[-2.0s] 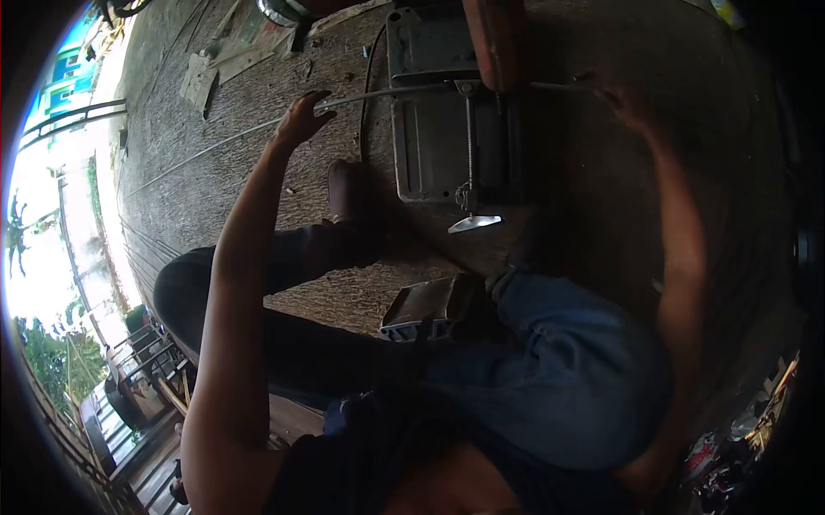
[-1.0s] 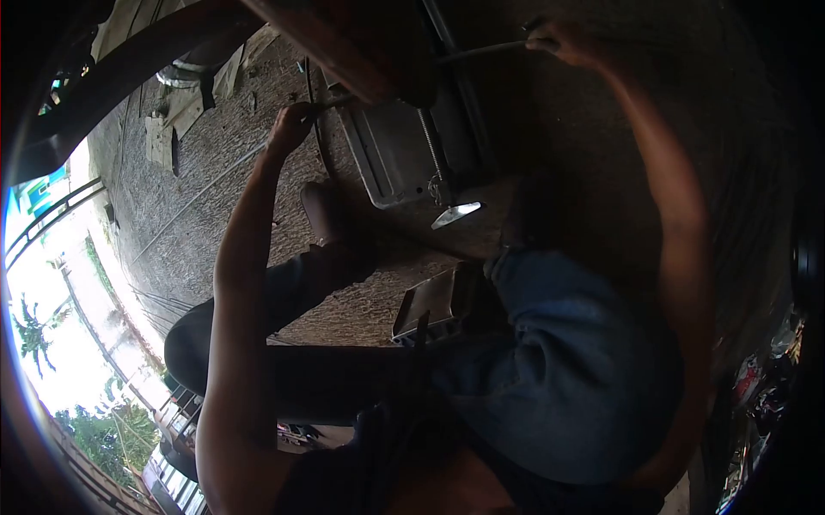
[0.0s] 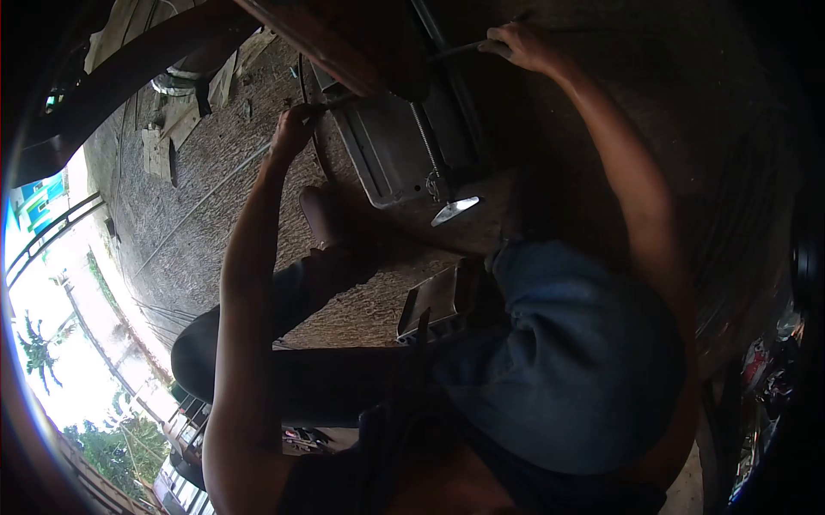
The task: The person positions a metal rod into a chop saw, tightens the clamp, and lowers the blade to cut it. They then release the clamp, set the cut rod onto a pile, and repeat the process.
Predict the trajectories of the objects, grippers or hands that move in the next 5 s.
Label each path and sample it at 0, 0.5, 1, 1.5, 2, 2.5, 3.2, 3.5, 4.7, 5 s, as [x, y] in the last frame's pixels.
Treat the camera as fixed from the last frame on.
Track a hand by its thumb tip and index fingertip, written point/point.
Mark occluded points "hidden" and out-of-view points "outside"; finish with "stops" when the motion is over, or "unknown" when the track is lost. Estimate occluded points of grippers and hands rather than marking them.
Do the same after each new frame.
long metal rod: [335, 102] [324, 101] [336, 77] stops
chop saw with red blade guard: [355, 45] [355, 45] outside [391, 124] [434, 102] [437, 112] [440, 119] [442, 112] [422, 128] [422, 147]
clamp screw with silver handle: [455, 210] [455, 210] [455, 210] [455, 208] [465, 209] [467, 224] [459, 214] [458, 204] [450, 217] [446, 208]
left hand: [318, 113]/[322, 104] [206, 131]/[202, 122] [151, 3]/outside [218, 215]/[167, 115] [335, 249]/[232, 171] [342, 246]/[232, 175] [334, 247]/[231, 180] [340, 254]/[239, 176] [320, 234]/[231, 168] [307, 249]/[247, 173]
right hand: [481, 48]/[494, 42] [578, 43]/[573, 20] unknown

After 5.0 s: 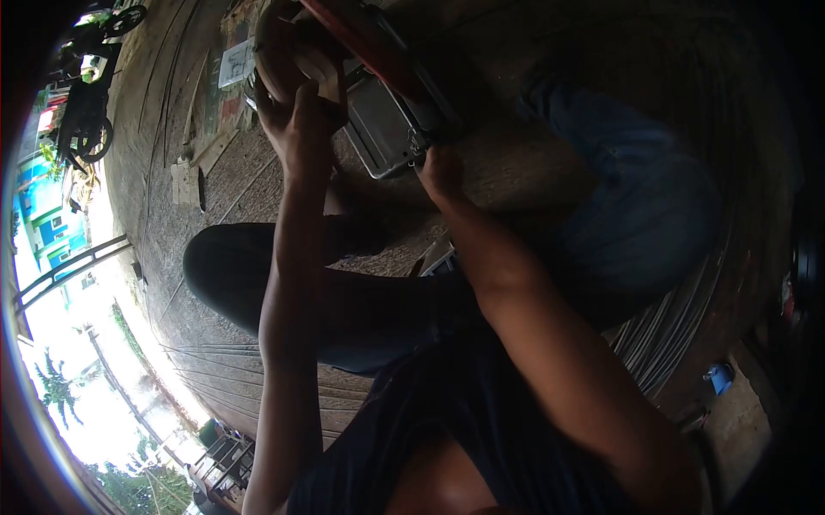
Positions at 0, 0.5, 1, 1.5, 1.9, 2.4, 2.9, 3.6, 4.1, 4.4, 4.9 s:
long metal rod: [258, 176] [258, 176] [316, 95] [318, 99] [339, 95] stops
chop saw with red blade guard: [363, 45] [352, 35] [321, 8] [325, 13] [340, 28] [361, 30] [369, 31] [358, 25] [355, 26] [345, 37] [355, 28]
left hand: [310, 81]/[285, 64] [253, 40]/[253, 33] [239, 7]/outside [222, 7]/outside [259, 53]/[253, 45] [312, 86]/[287, 74] [322, 100]/[298, 85] [303, 89]/[266, 68] [304, 93]/[293, 85] [296, 118]/[295, 114] [312, 105]/[308, 103]
right hand: [419, 162]/[432, 152] [444, 156]/[451, 154] [447, 14]/[439, 22] [446, 17]/[442, 30] [460, 73]/[468, 70] [421, 158]/[433, 142] [419, 153]/[431, 148] [430, 155]/[430, 155] [455, 37]/[445, 35] [432, 33]/[424, 31] [440, 27]/[437, 26]

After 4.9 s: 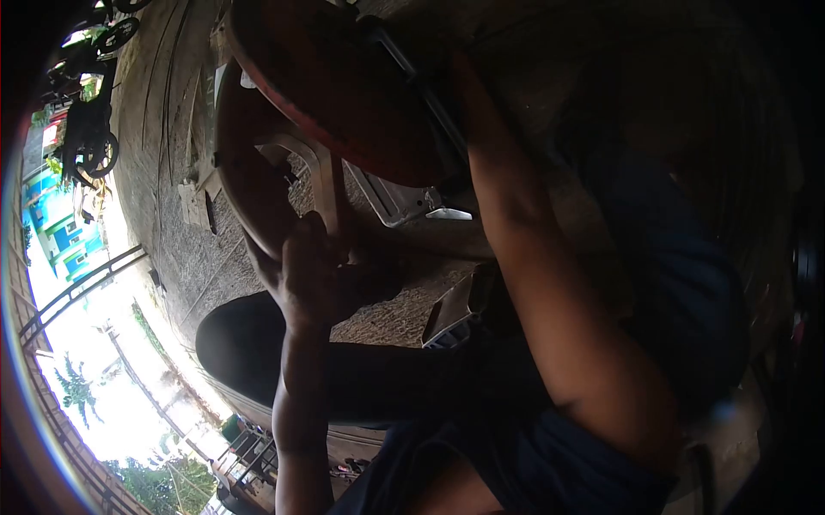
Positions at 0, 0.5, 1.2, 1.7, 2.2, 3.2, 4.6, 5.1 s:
chop saw with red blade guard: [338, 93] [346, 92] [330, 155] [340, 141] [338, 150] [333, 170] [288, 161] [281, 178]
left hand: [296, 226]/[292, 211] [314, 229]/[297, 205] [233, 168]/[261, 148] [240, 136]/[259, 124] unknown
right hand: [455, 47]/[451, 42] [471, 17]/[472, 11] [215, 103]/[186, 26] [213, 90]/[188, 22] unknown

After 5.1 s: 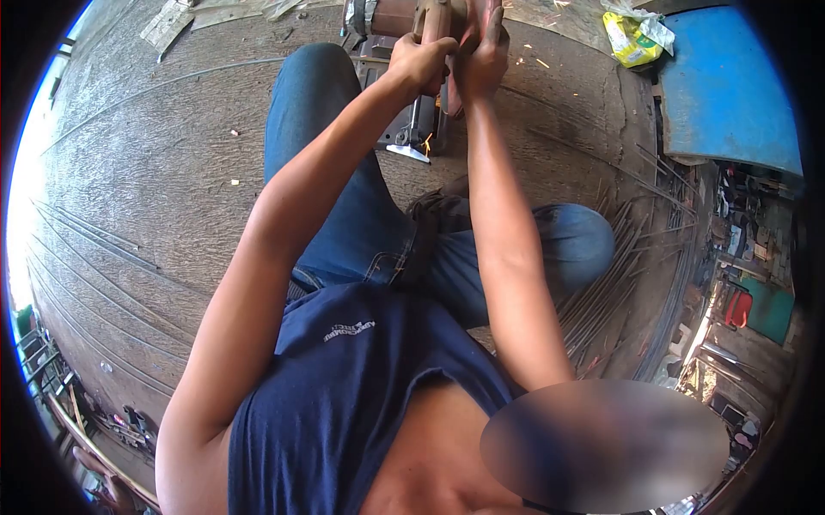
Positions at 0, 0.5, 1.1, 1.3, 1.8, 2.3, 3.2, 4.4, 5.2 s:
right hand: [478, 20]/[497, 0] [472, 27]/[489, 6] [469, 33]/[492, 15] [470, 34]/[492, 15] [467, 38]/[490, 19] [461, 44]/[489, 21] [459, 51]/[480, 24] [456, 51]/[486, 26] [449, 52]/[475, 26]

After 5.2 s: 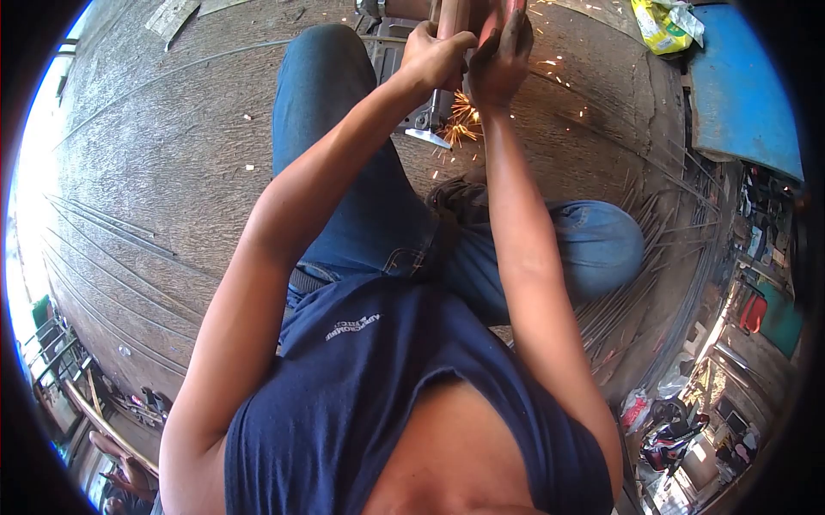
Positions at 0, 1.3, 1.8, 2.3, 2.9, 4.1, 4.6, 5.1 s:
short cut metal rod piece: hidden hidden [557, 82] [564, 76] [572, 70] stops
chop saw with red blade guard: [487, 28] [492, 21] hidden hidden outside outside stops
left hand: [475, 41]/[454, 36] [476, 20]/[445, 11] unknown
right hand: [474, 33]/[503, 6] [490, 17]/outside unknown

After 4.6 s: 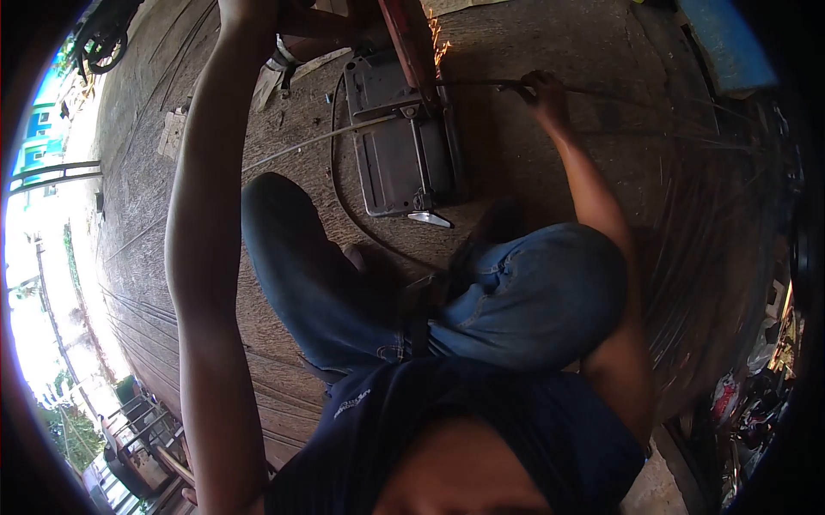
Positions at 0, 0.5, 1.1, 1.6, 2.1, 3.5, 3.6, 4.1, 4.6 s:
short cut metal rod piece: [541, 85] [542, 88] [542, 88] [543, 81] [538, 81] hidden hidden outside outside
chop saw with red blade guard: [410, 39] [407, 36] [407, 36] [408, 32] [403, 31] [382, 13] stops
left hand: outside outside outside outside outside [121, 86]/[149, 28] [76, 74]/outside unknown

